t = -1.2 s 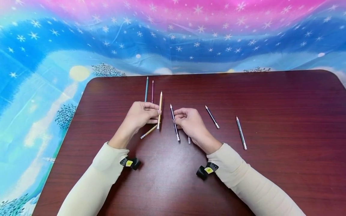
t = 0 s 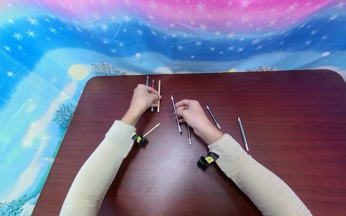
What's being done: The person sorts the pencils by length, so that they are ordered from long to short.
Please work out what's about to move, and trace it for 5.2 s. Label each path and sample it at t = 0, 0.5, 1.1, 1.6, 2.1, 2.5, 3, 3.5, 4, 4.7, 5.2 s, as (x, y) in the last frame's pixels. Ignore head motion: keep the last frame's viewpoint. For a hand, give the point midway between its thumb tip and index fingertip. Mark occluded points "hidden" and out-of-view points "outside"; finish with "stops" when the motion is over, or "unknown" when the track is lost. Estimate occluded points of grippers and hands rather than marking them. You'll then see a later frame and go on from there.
long dark blue pencil: (176, 115) (176, 114) (176, 113) (176, 113) (173, 109) (171, 103) (167, 99) stops
right hand: (177, 110) (177, 110) (177, 109) (177, 109) (175, 105) (172, 99) (169, 95) stops

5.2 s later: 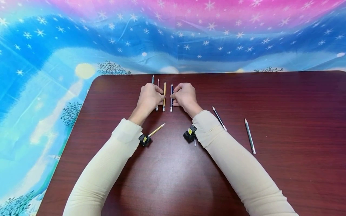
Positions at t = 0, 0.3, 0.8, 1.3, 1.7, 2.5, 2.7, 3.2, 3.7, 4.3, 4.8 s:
black pencil: (195, 142) (195, 142) (195, 142) (195, 142) (195, 142) (195, 142) (195, 142) (195, 142) (195, 142) (195, 142) (194, 128)
left hand: (166, 95) (166, 95) (166, 95) (166, 95) (166, 95) (167, 94) (168, 94) (167, 114) (177, 128) (190, 128) (197, 127)
right hand: (173, 95) (173, 95) (173, 94) (174, 95) (174, 95) (176, 94) (183, 94) (211, 102) (236, 109) (249, 121) (251, 129)

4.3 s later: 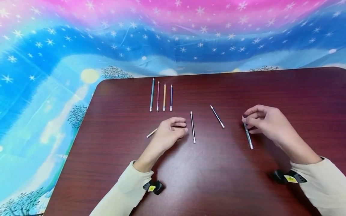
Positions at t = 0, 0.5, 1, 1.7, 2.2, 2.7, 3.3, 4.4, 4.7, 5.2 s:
black pencil: (192, 127) (192, 127) (194, 126) (193, 126) (193, 126) (193, 122) (178, 104) (178, 96) stops
short teal-gray pencil: (248, 133) (247, 132) (246, 132) (246, 131) (245, 129) (240, 124) (234, 119) (224, 115) stops
left hand: (188, 126) (195, 125) (196, 124) (196, 125) (196, 126) (195, 123) (180, 102) (181, 95) stops
right hand: (245, 118) (247, 125) (245, 128) (247, 129) (246, 127) (241, 122) (234, 117) (225, 114) stops

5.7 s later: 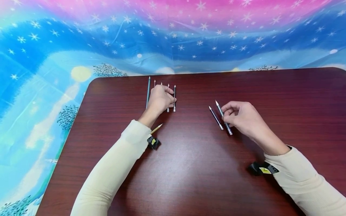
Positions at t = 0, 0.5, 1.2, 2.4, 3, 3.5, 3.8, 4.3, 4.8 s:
short teal-gray pencil: (224, 118) (222, 117) (223, 117) (204, 108) (188, 100) (180, 98) stops
right hand: (224, 115) (222, 115) (223, 115) (205, 106) (188, 98) (182, 96) stops

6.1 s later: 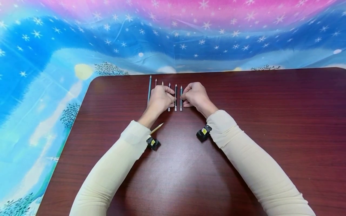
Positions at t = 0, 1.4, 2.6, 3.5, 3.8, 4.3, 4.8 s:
left hand: (177, 97) (174, 98) (151, 126) (156, 129) (158, 130) (161, 133) (161, 135)
right hand: (184, 96) (189, 94) (228, 115) (224, 113) (221, 113) (218, 115) (216, 115)

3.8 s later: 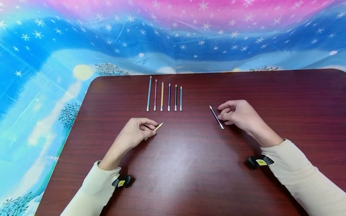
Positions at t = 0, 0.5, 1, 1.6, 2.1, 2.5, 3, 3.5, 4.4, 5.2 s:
short dark blue pencil: (216, 117) (216, 117) (216, 117) (216, 115) (214, 115) (206, 112) (197, 106) (190, 102) (185, 99) (187, 99)
short yellow pencil: (154, 131) (156, 134) (158, 134) (158, 134) (159, 129) (158, 128) (159, 126) (158, 124) stops
left hand: (158, 130) (161, 133) (161, 134) (160, 134) (161, 128) (161, 127) (161, 124) stops
right hand: (221, 113) (217, 114) (215, 115) (217, 115) (214, 113) (207, 110) (198, 104) (191, 100) (188, 97) (188, 97)

